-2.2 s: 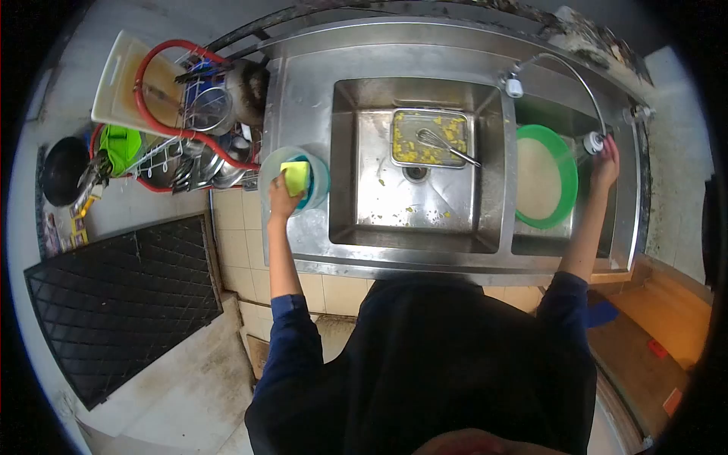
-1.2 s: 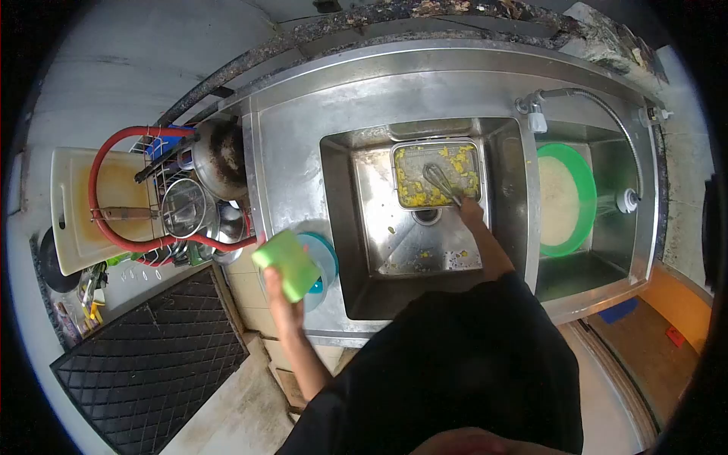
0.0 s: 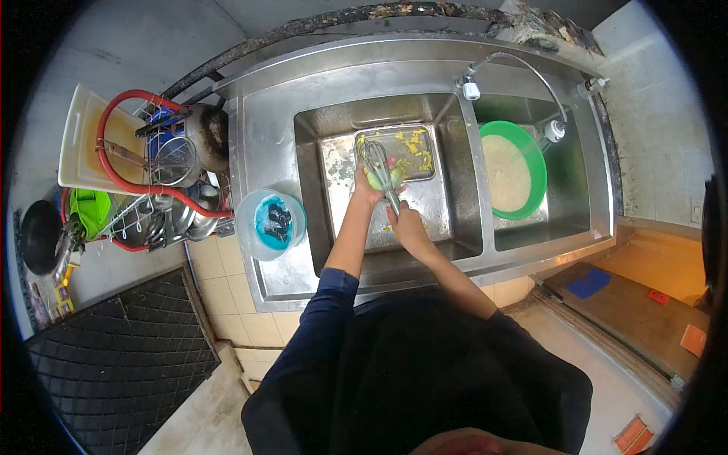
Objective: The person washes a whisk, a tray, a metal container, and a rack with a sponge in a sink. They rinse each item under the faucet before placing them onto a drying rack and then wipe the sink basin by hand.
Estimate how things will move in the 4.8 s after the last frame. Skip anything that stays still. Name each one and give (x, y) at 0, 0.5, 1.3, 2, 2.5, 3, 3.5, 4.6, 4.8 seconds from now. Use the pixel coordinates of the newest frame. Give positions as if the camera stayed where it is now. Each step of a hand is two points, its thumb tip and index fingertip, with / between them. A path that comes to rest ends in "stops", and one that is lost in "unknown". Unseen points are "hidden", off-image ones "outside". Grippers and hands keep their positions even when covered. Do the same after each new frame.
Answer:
yellow-green sponge: (383, 179) (347, 174) (355, 210) (350, 175) (350, 178) hidden hidden (347, 175) (340, 180)
metal whisk: (383, 176) (377, 192) (359, 75) (365, 75) stops
rectangular metal pan: (396, 154) (396, 154) (396, 154) (394, 152) (393, 159) (388, 156) hidden hidden (372, 149)
wire mesh rack: (397, 155) (397, 155) (397, 155) (394, 153) (393, 158) (391, 158) (392, 190) stops
left hand: (366, 159)/(390, 159) (350, 163)/(356, 171) (361, 212)/(356, 211) (360, 168)/(355, 159) (361, 164)/(353, 165) (357, 165)/(347, 150) (348, 180)/(341, 170) (357, 163)/(347, 169) (354, 178)/(345, 175)
right hand: (386, 207)/(399, 210) (385, 213)/(397, 225) (386, 78)/(388, 68) (426, 154)/(430, 146) (426, 157)/(430, 146) (423, 147)/(426, 137) (425, 158)/(422, 148) (417, 138)/(432, 137) (449, 142)/(443, 141)

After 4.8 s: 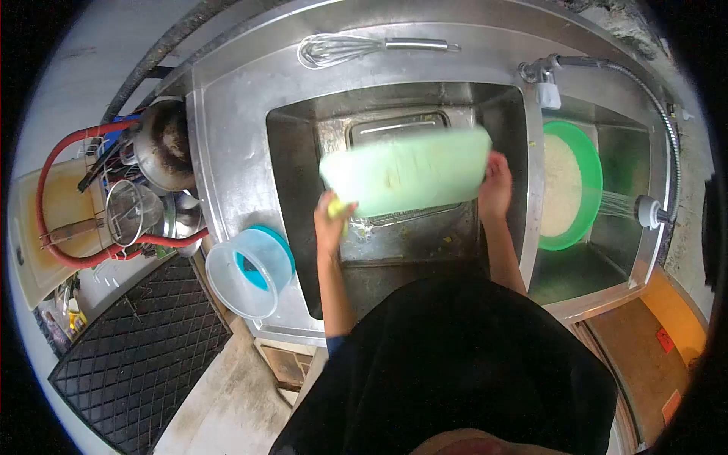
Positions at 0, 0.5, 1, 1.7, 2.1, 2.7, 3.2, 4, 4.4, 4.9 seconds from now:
yellow-green sponge: (337, 209) (287, 293) (426, 294) (451, 292) (423, 286) (322, 295) (210, 295) (359, 278) (206, 294) (265, 313)
light green plastic tray: (406, 171) (419, 246) (426, 294) (413, 293) (439, 304) (359, 295) (248, 157) (254, 139) stops
rectangular metal pan: (396, 125) (396, 125) (396, 125) (396, 125) (396, 125) (396, 125) (396, 125) (403, 152) (419, 175) (454, 308)
left hand: (356, 206)/(344, 200) (303, 293)/(277, 279) (416, 290)/(416, 286) (440, 285)/(449, 282) (410, 278)/(416, 270) (331, 185)/(330, 176) (192, 290)/(193, 281) (348, 271)/(363, 253) (203, 294)/(181, 289) (263, 253)/(243, 234)
right hand: (499, 163)/(490, 158) (497, 282)/(483, 251) (445, 352)/(487, 305) (445, 349)/(472, 298) (452, 354)/(494, 302) (380, 354)/(406, 294) (293, 211)/(290, 159) (455, 134)/(452, 138) (475, 175)/(469, 179) (507, 326)/(499, 320)

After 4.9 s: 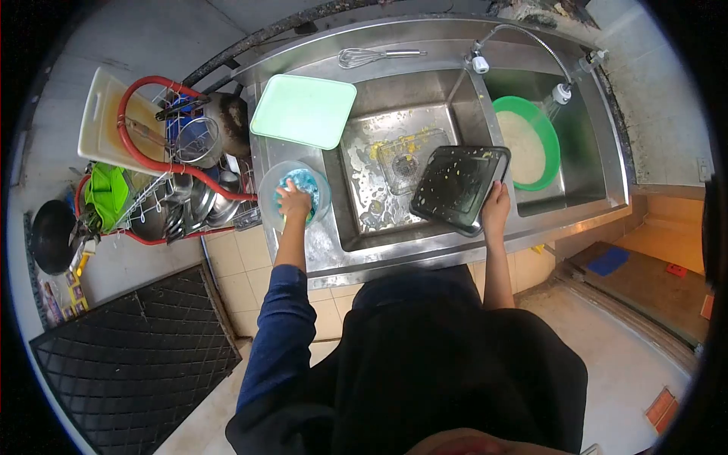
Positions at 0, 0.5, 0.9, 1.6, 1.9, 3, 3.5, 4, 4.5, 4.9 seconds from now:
yellow-green sponge: (328, 163) (385, 168) (441, 144) (391, 173) (417, 172) (371, 188) (399, 212) (445, 179) (407, 170) (429, 194)
rectangular metal pan: (458, 188) (446, 188) (433, 179) (426, 169) (427, 161) (421, 174) (430, 167) (438, 160) (446, 160) (446, 158)
left hand: (304, 192)/(288, 180) (393, 171)/(369, 152) (445, 129)/(435, 118) (388, 157)/(382, 152) (414, 161)/(410, 153) (369, 150)/(393, 166) (407, 188)/(409, 192) (444, 178)/(438, 168) (413, 182)/(409, 169) (424, 199)/(425, 185)
right hand: (498, 180)/(494, 189) (482, 188)/(480, 185) (457, 172)/(456, 166) (452, 162)/(446, 157) (449, 157)/(443, 154) (445, 207)/(442, 203) (463, 186)/(465, 174) (465, 179)/(479, 168) (473, 178)/(486, 166) (473, 174)/(484, 162)

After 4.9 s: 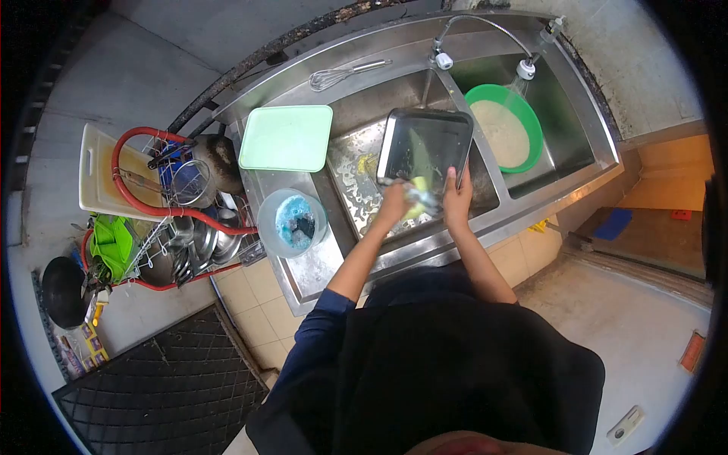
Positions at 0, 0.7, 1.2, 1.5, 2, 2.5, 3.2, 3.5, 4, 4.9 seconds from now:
yellow-green sponge: (417, 196) (415, 196) (399, 137) (382, 145) (364, 168) (377, 221) (368, 222) (378, 195) (379, 195) (372, 198)
rectangular metal pan: (425, 157) (420, 154) (405, 168) (413, 170) (429, 127) (310, 136) (286, 151) stops
wire mesh rack: (367, 158) (367, 158) (367, 158) (367, 158) (367, 158) (367, 158) (399, 156) (396, 153) (387, 147) (379, 150)
left hand: (414, 201)/(412, 188) (403, 195)/(403, 184) (401, 141)/(398, 134) (376, 150)/(373, 139) (391, 171)/(380, 158) (371, 217)/(375, 212) (364, 216)/(363, 218) (377, 174)/(376, 182) (371, 176)/(365, 186) (362, 178)/(357, 194)
right hand: (453, 166)/(462, 153) (448, 170)/(458, 155) (436, 177)/(440, 160) (443, 178)/(449, 162) (452, 166)/(468, 150) (339, 126)/(347, 124) (433, 151)/(440, 146) (428, 142)/(432, 140) (418, 138)/(424, 131) (407, 145)/(413, 127)

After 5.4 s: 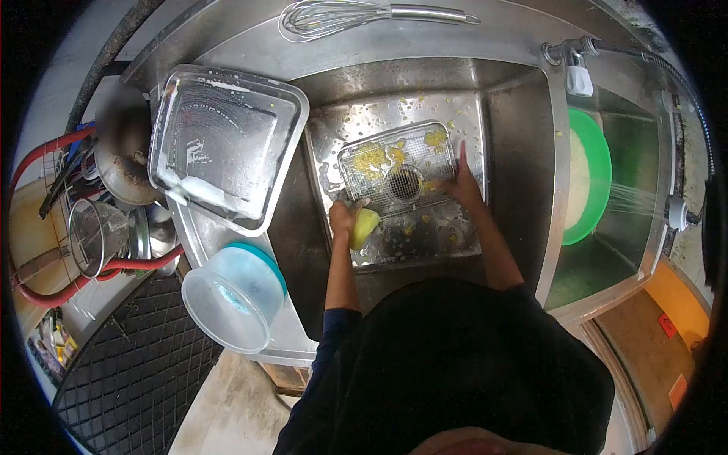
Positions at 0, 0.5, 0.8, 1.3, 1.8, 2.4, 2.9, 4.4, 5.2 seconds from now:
yellow-green sponge: (364, 226) (368, 227) (368, 226) (368, 226) (368, 224) (360, 227) (341, 231) (396, 310) (362, 287)
wire mesh rack: (398, 169) (401, 172) (401, 172) (400, 172) (402, 172) (396, 173) (401, 171) (463, 343) (494, 298)
left hand: (365, 203)/(350, 202) (372, 200)/(358, 205) (367, 199)/(354, 205) (369, 200)/(356, 208) (369, 198)/(354, 206) (362, 198)/(354, 198) (327, 207)/(352, 214) (413, 302)/(395, 279) (377, 295)/(345, 273)
right hand: (439, 177)/(467, 146) (419, 189)/(447, 152) (414, 183)/(450, 145) (412, 163)/(455, 130) (405, 194)/(418, 152) (411, 155)/(440, 130) (450, 146)/(470, 136) (546, 412)/(536, 383) (565, 380)/(555, 358)

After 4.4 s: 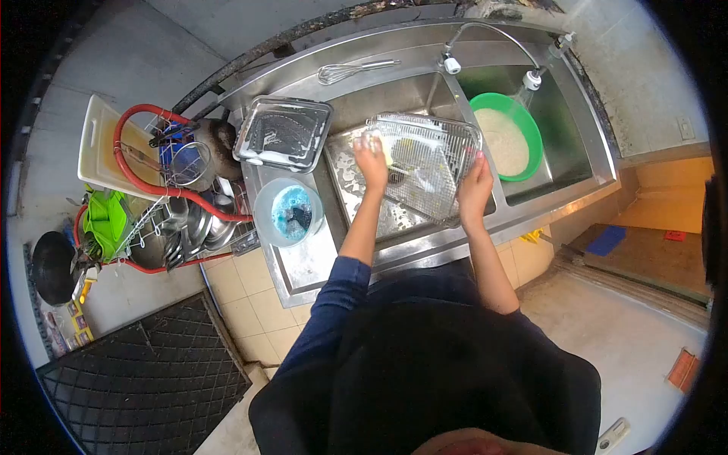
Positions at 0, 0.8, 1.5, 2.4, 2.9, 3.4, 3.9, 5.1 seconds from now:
yellow-green sponge: (383, 157) (367, 163) (379, 128) (397, 156) (436, 173) (383, 170) (382, 164) (357, 188)
wire mesh rack: (423, 166) (432, 148) (425, 157) (424, 139) (407, 133) (412, 138) (421, 139) (416, 163)
left hand: (386, 140)/(379, 141) (375, 164)/(358, 158) (381, 131)/(370, 116) (402, 143)/(400, 132) (437, 186)/(431, 157) (381, 176)/(361, 164) (377, 165)/(357, 150) (337, 153)/(368, 153)
right hand: (479, 157)/(469, 158) (497, 163)/(481, 157) (488, 169)/(471, 161) (462, 156)/(479, 138) (468, 132)/(477, 130) (481, 157)/(469, 155) (489, 163)/(475, 157) (486, 171)/(485, 166)

